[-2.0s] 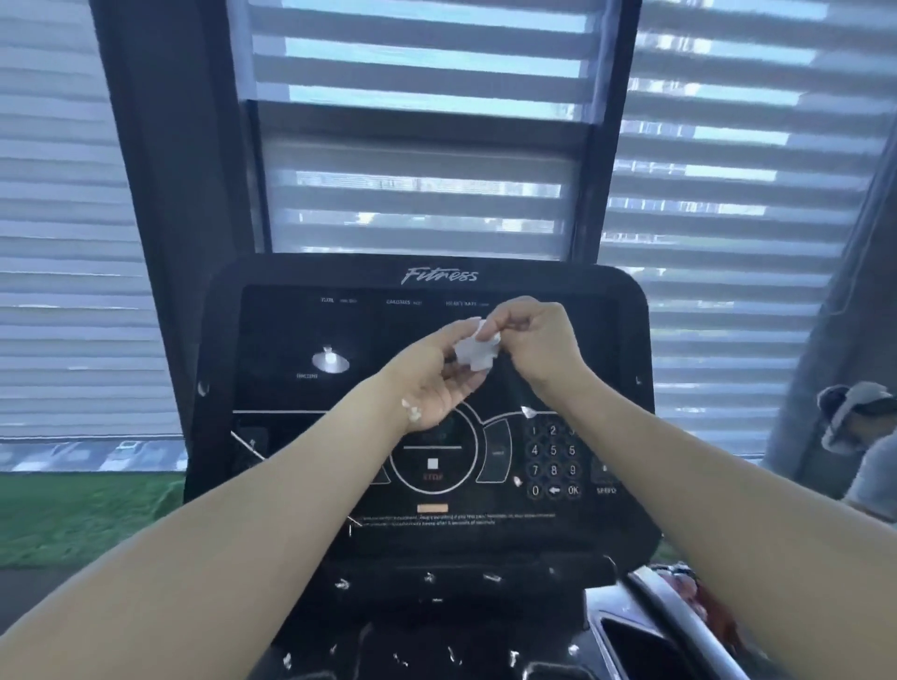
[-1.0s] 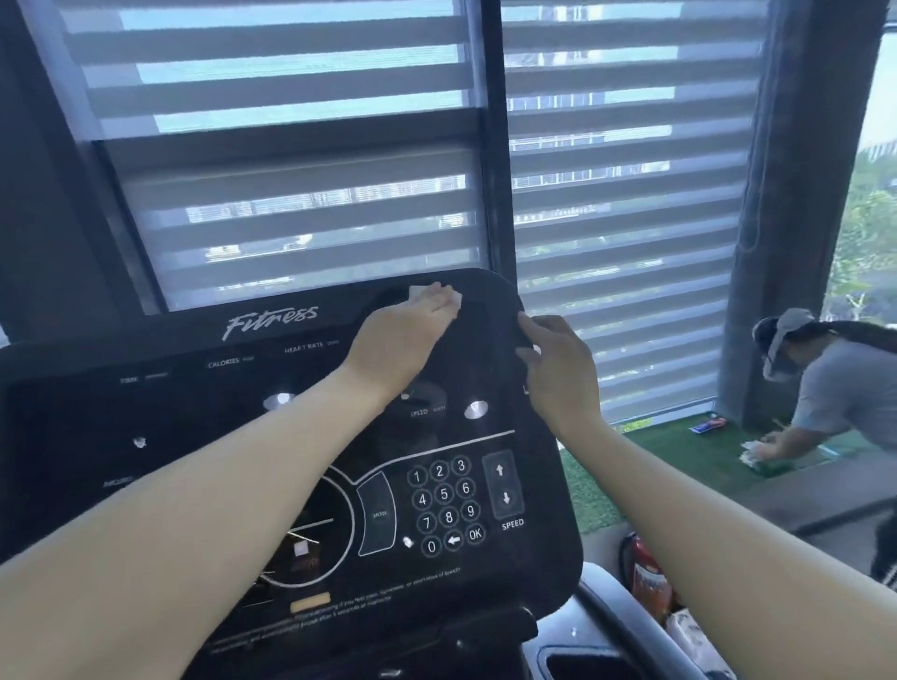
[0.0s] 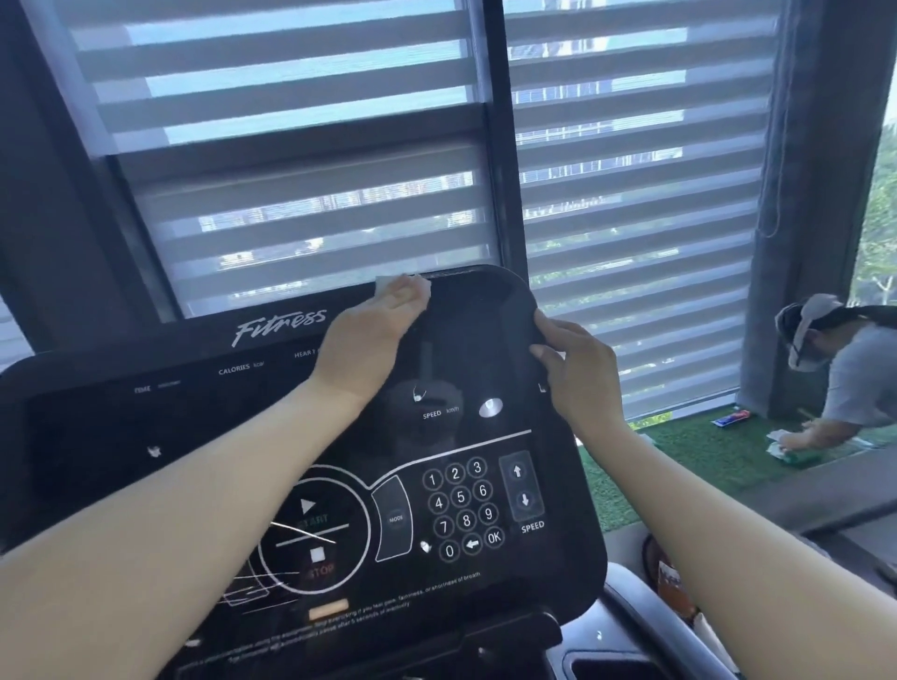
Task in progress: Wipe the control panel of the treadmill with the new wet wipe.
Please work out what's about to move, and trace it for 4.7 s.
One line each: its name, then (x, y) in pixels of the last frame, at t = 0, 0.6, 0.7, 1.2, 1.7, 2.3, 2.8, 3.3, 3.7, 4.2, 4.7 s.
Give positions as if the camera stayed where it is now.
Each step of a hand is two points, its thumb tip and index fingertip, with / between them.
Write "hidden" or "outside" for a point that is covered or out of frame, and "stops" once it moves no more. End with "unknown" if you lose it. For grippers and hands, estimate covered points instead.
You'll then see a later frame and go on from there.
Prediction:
white wet wipe: (399, 286) (455, 274) (495, 282) (489, 281) (510, 319) (538, 369) (540, 387) (533, 391) (529, 388) (522, 373) (511, 344)
left hand: (385, 326)/(423, 290) (447, 297)/(482, 254) (489, 301)/(523, 262) (483, 298)/(515, 262) (504, 341)/(541, 311) (526, 389)/(572, 359) (503, 422)/(552, 409) (515, 422)/(548, 408) (521, 419)/(547, 403) (518, 406)/(535, 394) (507, 380)/(536, 349)
right hand: (544, 343)/(538, 309) (544, 342)/(536, 310) (541, 344)/(532, 310) (556, 377)/(548, 353) (555, 386)/(551, 372) (562, 432)/(558, 415) (564, 432)/(562, 419) (564, 433)/(561, 426) stops

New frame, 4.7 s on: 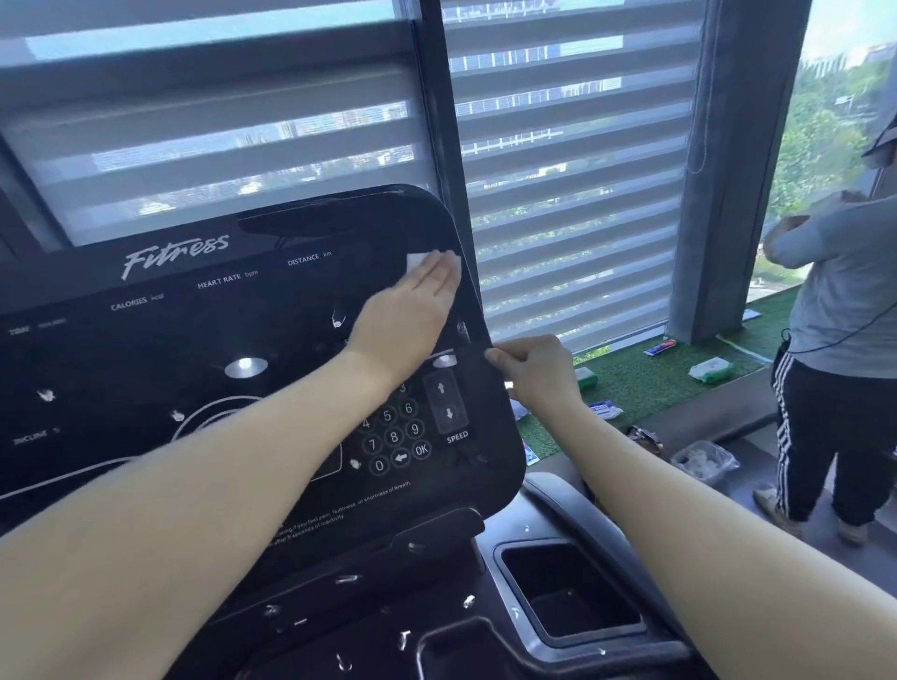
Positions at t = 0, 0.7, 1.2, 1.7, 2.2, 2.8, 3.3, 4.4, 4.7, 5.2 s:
white wet wipe: (429, 265) (398, 282) (331, 259) (363, 304) (387, 327) (368, 353) (317, 343) (322, 295) (359, 325) (242, 292)
left hand: (424, 300)/(455, 270) (379, 314)/(414, 288) (322, 287)/(351, 236) (346, 343)/(377, 320) (367, 364)/(403, 343) (342, 390)/(388, 360) (301, 397)/(338, 355) (315, 332)/(350, 289) (344, 373)/(383, 345) (245, 315)/(263, 260)
right hand: (488, 350)/(486, 349) (489, 337)/(472, 313) (484, 336)/(479, 305) (486, 338)/(471, 311) (490, 344)/(474, 319) (489, 342)/(477, 307) (478, 338)/(463, 316) (471, 334)/(463, 287) (471, 333)/(462, 286) (464, 341)/(446, 302)

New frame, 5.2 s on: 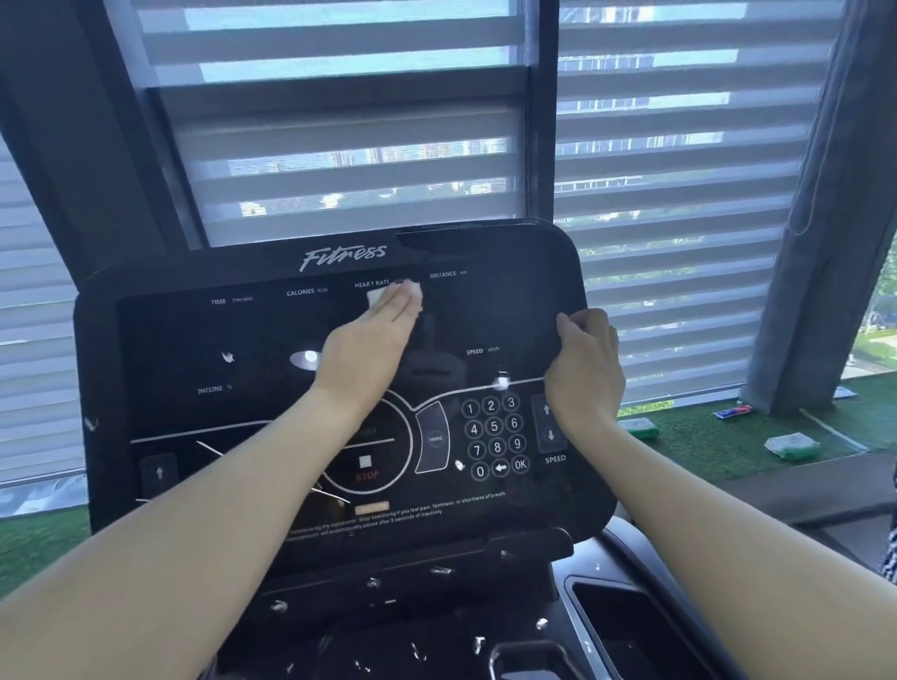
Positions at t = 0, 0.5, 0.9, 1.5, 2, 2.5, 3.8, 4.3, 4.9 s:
white wet wipe: (391, 296) (423, 282) (364, 302) (416, 361) (406, 370) (378, 349) (374, 246) (237, 266) (189, 264)
left hand: (389, 316)/(413, 271) (426, 305)/(437, 251) (395, 329)/(404, 293) (392, 409)/(433, 378) (385, 408)/(429, 387) (356, 388)/(405, 352) (230, 296)/(244, 256) (181, 311)/(197, 265) (155, 315)/(172, 270)
right hand: (578, 369)/(562, 330) (501, 342)/(492, 294) (474, 348)/(463, 300) (479, 353)/(472, 310) (483, 354)/(472, 312) (460, 358)/(446, 321) (397, 256)/(385, 228) (256, 274)/(250, 258) (211, 281)/(193, 251)

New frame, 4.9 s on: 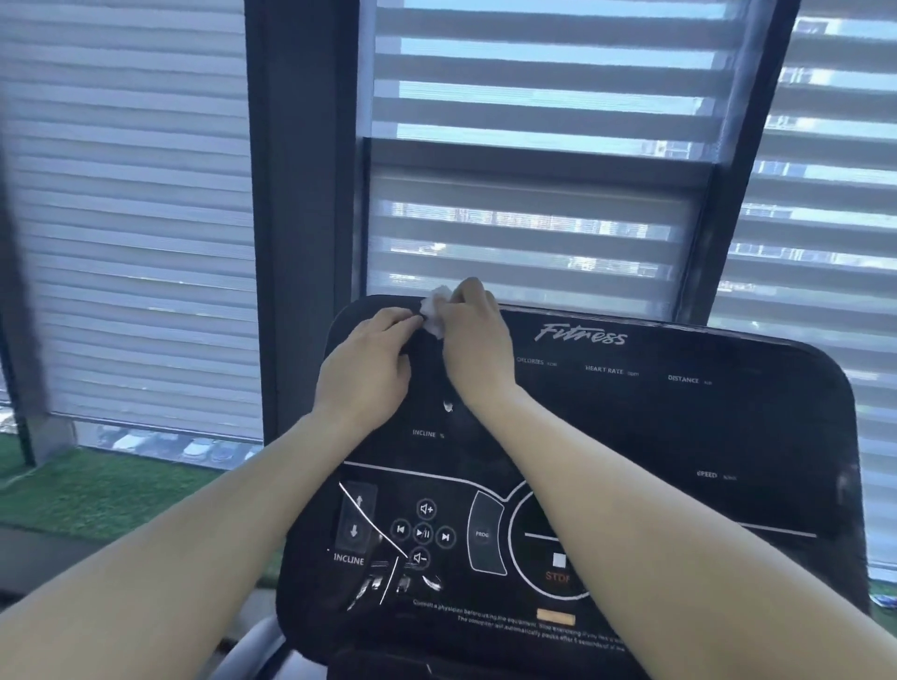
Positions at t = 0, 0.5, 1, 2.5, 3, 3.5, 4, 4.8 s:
white wet wipe: (436, 310) (417, 319) (340, 350) (613, 377) (436, 361) (530, 400) (572, 410) (439, 425)
left hand: (398, 350)/(420, 312) (339, 355)/(341, 314) (311, 409)/(330, 370) (414, 437)/(417, 375) (420, 441)/(418, 376) (421, 460)/(425, 398) (407, 470)/(419, 411) (356, 483)/(366, 425)
right hand: (450, 329)/(442, 299) (424, 311)/(423, 319) (365, 374)/(351, 363) (646, 417)/(628, 363) (450, 377)/(447, 341) (550, 418)/(538, 376) (597, 445)/(586, 396) (475, 450)/(452, 418)

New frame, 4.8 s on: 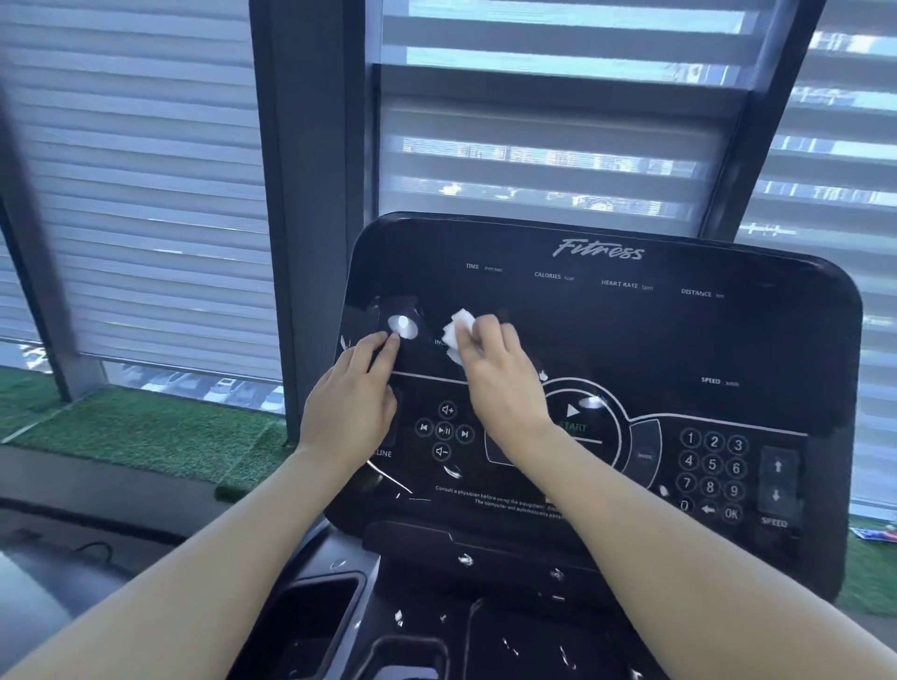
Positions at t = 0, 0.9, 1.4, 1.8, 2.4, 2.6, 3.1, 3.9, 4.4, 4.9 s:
white wet wipe: (460, 335) (391, 319) (368, 310) (340, 327) (344, 336) (346, 356) (342, 339) (357, 384) (390, 349) (566, 365)
left hand: (383, 387)/(391, 335) (360, 415)/(371, 358) (338, 409)/(353, 356) (323, 439)/(338, 385) (316, 443)/(329, 383) (317, 446)/(330, 386) (316, 445)/(331, 384) (334, 442)/(335, 378) (353, 436)/(357, 378) (435, 427)/(445, 368)
right hand: (494, 356)/(471, 331) (417, 331)/(403, 315) (401, 318)/(382, 301) (372, 337)/(352, 324) (373, 352)/(358, 337) (375, 364)/(361, 353) (371, 348)/(358, 337) (385, 396)/(368, 374) (405, 386)/(399, 361) (585, 417)/(581, 356)

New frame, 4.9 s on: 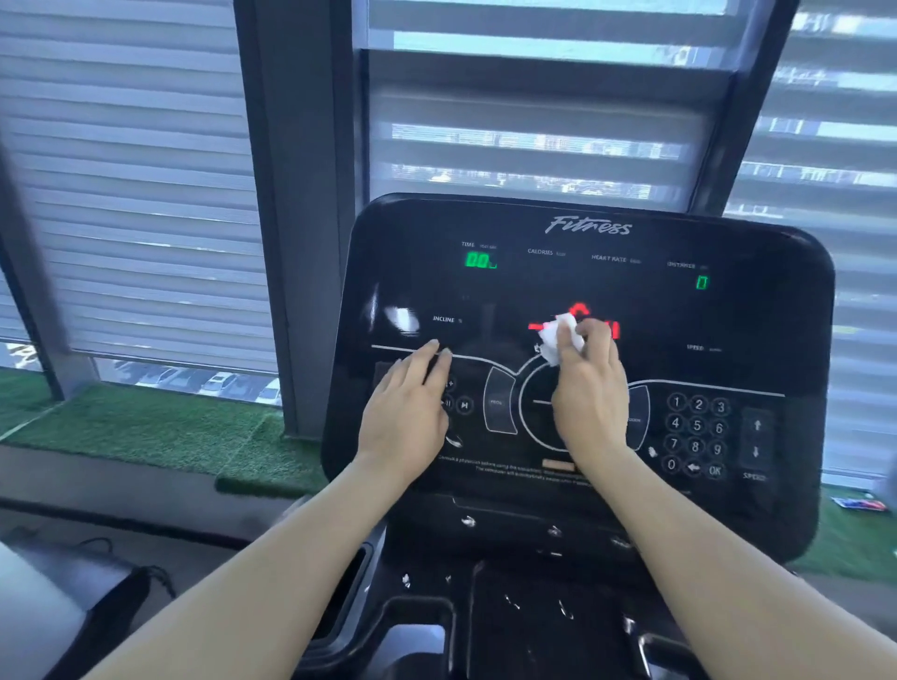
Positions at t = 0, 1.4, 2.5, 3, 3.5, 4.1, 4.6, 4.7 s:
white wet wipe: (559, 338) (556, 351) (635, 344) (645, 359) (723, 383) (800, 385) (827, 379) (816, 403)
left hand: (436, 399)/(444, 343) (438, 405)/(442, 353) (435, 426)/(435, 373) (484, 415)/(483, 366) (592, 431)/(606, 382) (680, 502)/(700, 460) (691, 528)/(713, 518) (693, 527)/(709, 518)
right hand: (578, 387)/(573, 328) (583, 383)/(564, 352) (619, 347)/(627, 352) (629, 361)/(634, 360) (705, 382)/(707, 391) (804, 398)/(808, 371) (831, 364)/(832, 376) (820, 408)/(809, 396)

